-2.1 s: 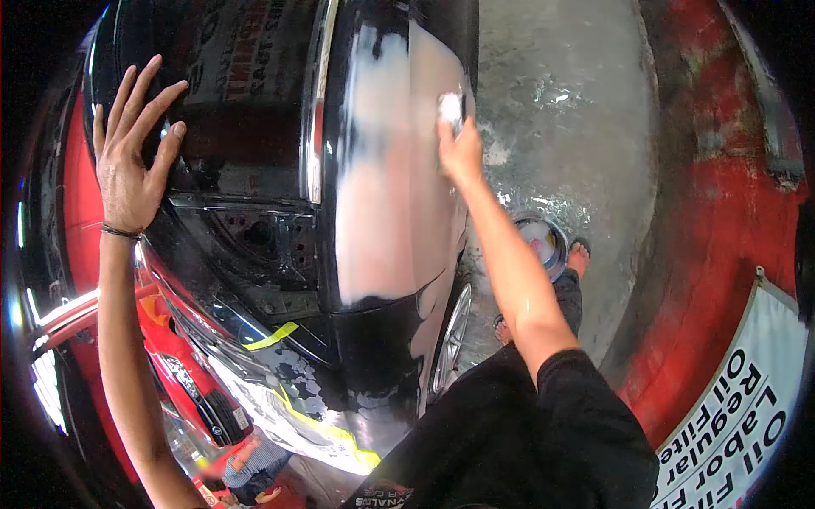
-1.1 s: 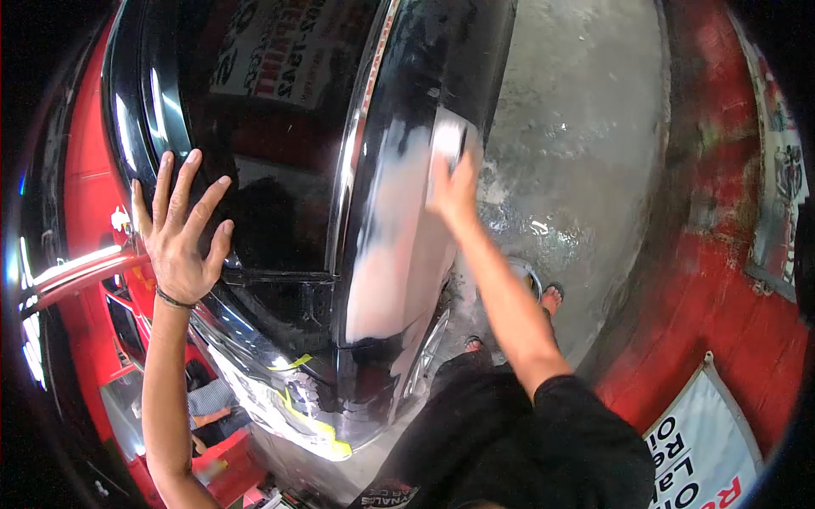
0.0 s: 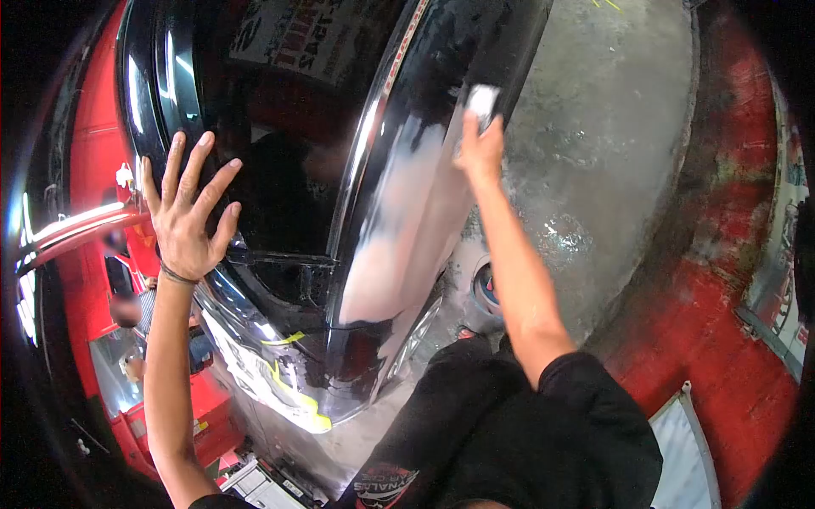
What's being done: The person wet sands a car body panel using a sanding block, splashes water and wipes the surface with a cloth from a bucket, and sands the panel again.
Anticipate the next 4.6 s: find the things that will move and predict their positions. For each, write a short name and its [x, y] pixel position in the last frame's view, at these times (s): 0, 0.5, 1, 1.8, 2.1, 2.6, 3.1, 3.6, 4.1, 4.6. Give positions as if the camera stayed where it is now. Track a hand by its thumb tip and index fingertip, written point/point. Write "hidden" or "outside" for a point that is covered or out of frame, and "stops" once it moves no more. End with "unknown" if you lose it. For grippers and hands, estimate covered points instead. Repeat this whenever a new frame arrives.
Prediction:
sanding block wrapped in sandpaper: [479, 115] [478, 140] [466, 166] [473, 121] [423, 259] [420, 266] [415, 280] [421, 267] [425, 259] [432, 247]
left hand: [228, 199]/[234, 160] [228, 197]/[235, 158] [230, 197]/[238, 157] [230, 193]/[236, 156] [232, 194]/[241, 158] [234, 201]/[243, 168] [251, 251]/[240, 175] [230, 222]/[222, 192] [235, 218]/[229, 189] [232, 201]/[239, 174]
right hand: [468, 115]/[481, 118] [465, 142]/[475, 143] [452, 169]/[469, 167] [461, 120]/[470, 122] [415, 256]/[432, 240] [410, 271]/[423, 257] [405, 284]/[418, 271] [410, 272]/[419, 259] [413, 263]/[428, 249] [422, 252]/[439, 243]

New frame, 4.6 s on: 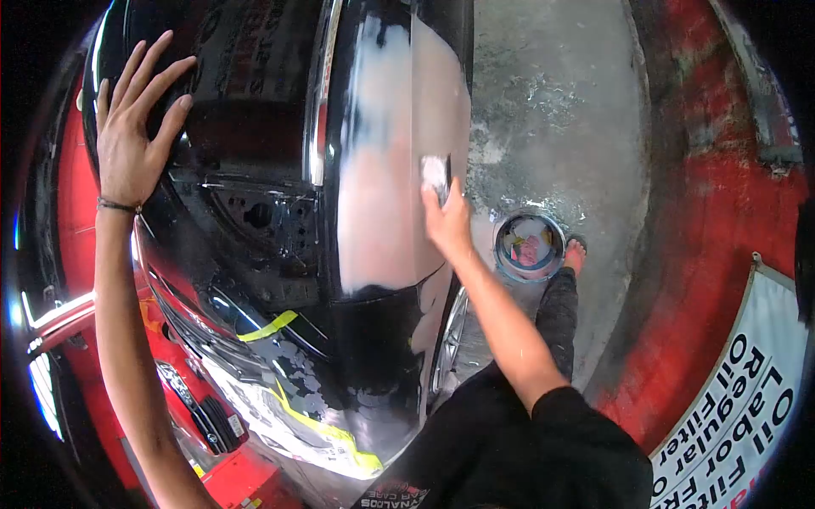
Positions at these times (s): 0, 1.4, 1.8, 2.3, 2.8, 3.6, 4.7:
sanding block wrapped in sandpaper: [436, 179] [700, 316] [727, 262] [748, 188] [672, 59] outside outside
left hand: [181, 95]/[192, 52] [158, 106]/[169, 44] [173, 49]/[146, 17] [584, 154]/[578, 160] [561, 127]/[564, 131] [658, 43]/[672, 61] outside
right hand: [426, 185]/[443, 176] [698, 317]/[703, 323] [688, 316]/[687, 329] [738, 177]/[743, 195] [677, 16]/[688, 24] outside outside

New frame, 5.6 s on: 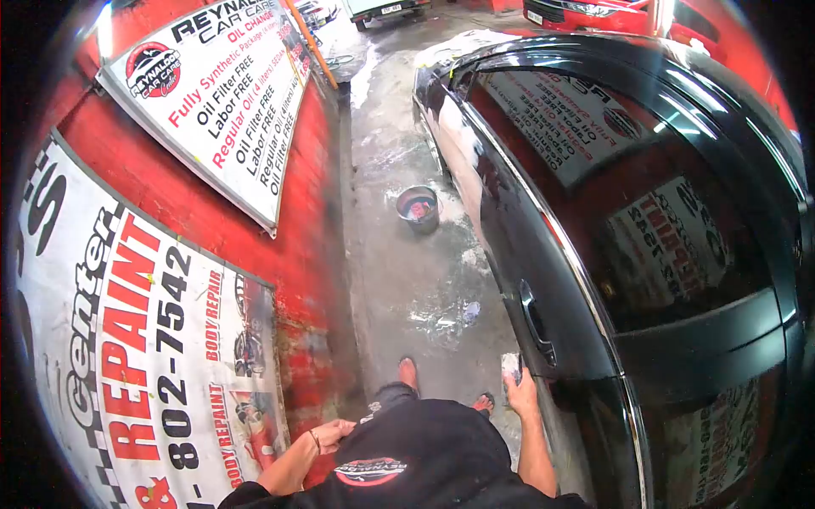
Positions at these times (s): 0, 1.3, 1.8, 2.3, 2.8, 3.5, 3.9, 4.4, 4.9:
sanding block wrapped in sandpaper: [511, 372] [426, 252] [429, 267] [442, 257] [439, 248] [431, 253] [417, 226] [394, 223] [432, 235]
blue water bucket: [418, 207] [418, 207] [418, 207] [418, 207] [423, 220] [418, 251] stops
left hand: [356, 431]/[366, 430] [400, 337]/[410, 336] [389, 317]/[395, 329] [430, 221]/[427, 208] [429, 241]/[428, 240] [424, 238]/[440, 240] [414, 218]/[418, 218] [388, 215]/[391, 215] [428, 226]/[430, 224]
right hand: [505, 375]/[516, 372] [423, 245]/[429, 250] [427, 259]/[429, 266] [438, 258]/[446, 260] [435, 253]/[444, 254] [437, 249]/[433, 252] [438, 273]/[433, 276] [450, 292]/[451, 295] [452, 181]/[453, 179]

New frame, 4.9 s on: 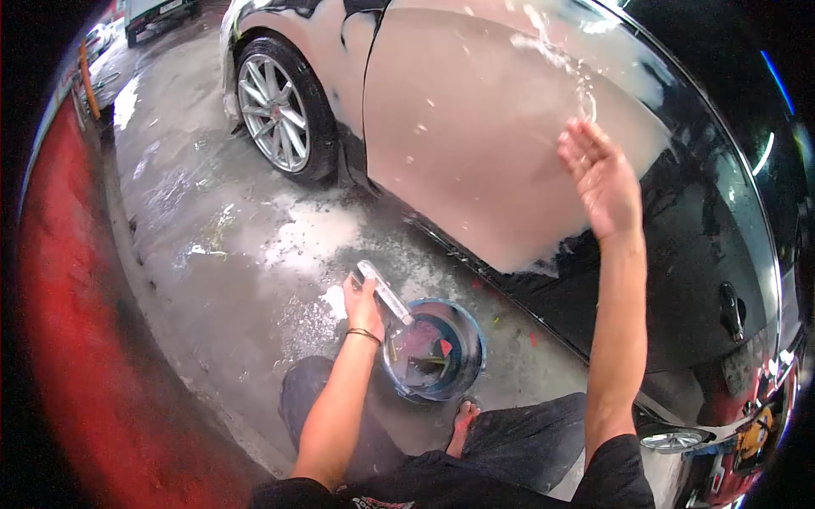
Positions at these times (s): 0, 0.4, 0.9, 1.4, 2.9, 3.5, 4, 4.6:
sanding block wrapped in sandpaper: [385, 291] [430, 307] [565, 183] [572, 85] [542, 100] [500, 75] [453, 35] [433, 23]
blue water bucket: [433, 350] [433, 350] [436, 351] [418, 342] [282, 296] stops
left hand: [369, 276]/[360, 269] [414, 283]/[413, 257] [418, 337]/[404, 300] [382, 308]/[378, 296] [238, 292]/[231, 292] [238, 294]/[230, 295] [236, 299]/[228, 302] [235, 299]/[226, 301]
right hand: [602, 129]/[581, 122] [452, 292]/[415, 305] [575, 214]/[576, 182] [591, 109]/[570, 86] [565, 129]/[545, 108] [529, 96]/[500, 76] [491, 56]/[452, 37] [467, 38]/[433, 23]

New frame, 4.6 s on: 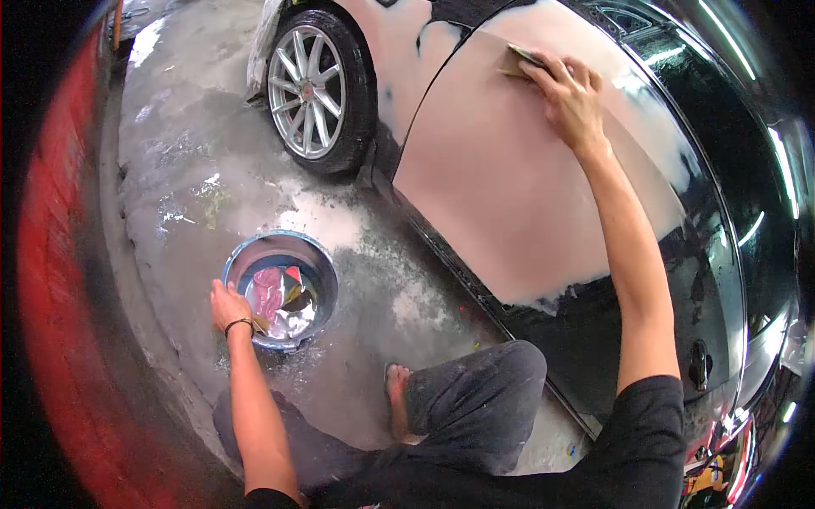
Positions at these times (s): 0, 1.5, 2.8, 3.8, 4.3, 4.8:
sanding block wrapped in sandpaper: [526, 64] [608, 111] [522, 56] [481, 117] [494, 131] [526, 122]
right hand: [550, 88]/[527, 64] [622, 138]/[592, 108] [548, 81]/[509, 56] [508, 138]/[480, 123] [519, 152]/[496, 137] [544, 143]/[522, 121]

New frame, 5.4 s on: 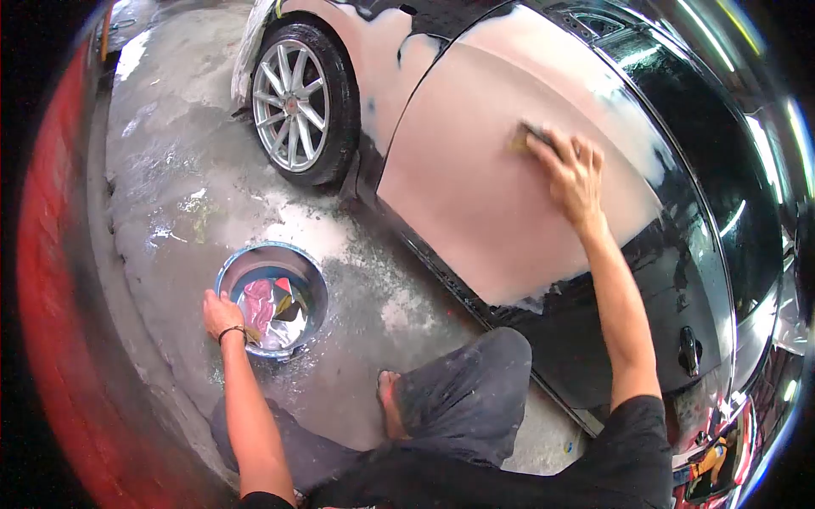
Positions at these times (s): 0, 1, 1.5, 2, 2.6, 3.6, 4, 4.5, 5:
sanding block wrapped in sandpaper: [534, 139] [520, 91] [534, 101] [586, 155] [617, 206] [633, 221] [649, 195] [570, 105] [531, 77]
right hand: [556, 162]/[533, 139] [532, 115]/[516, 92] [553, 131]/[529, 104] [602, 183]/[585, 156] [629, 234]/[620, 212] [640, 239]/[631, 217] [655, 217]/[644, 194] [594, 136]/[564, 107] [551, 102]/[526, 78]

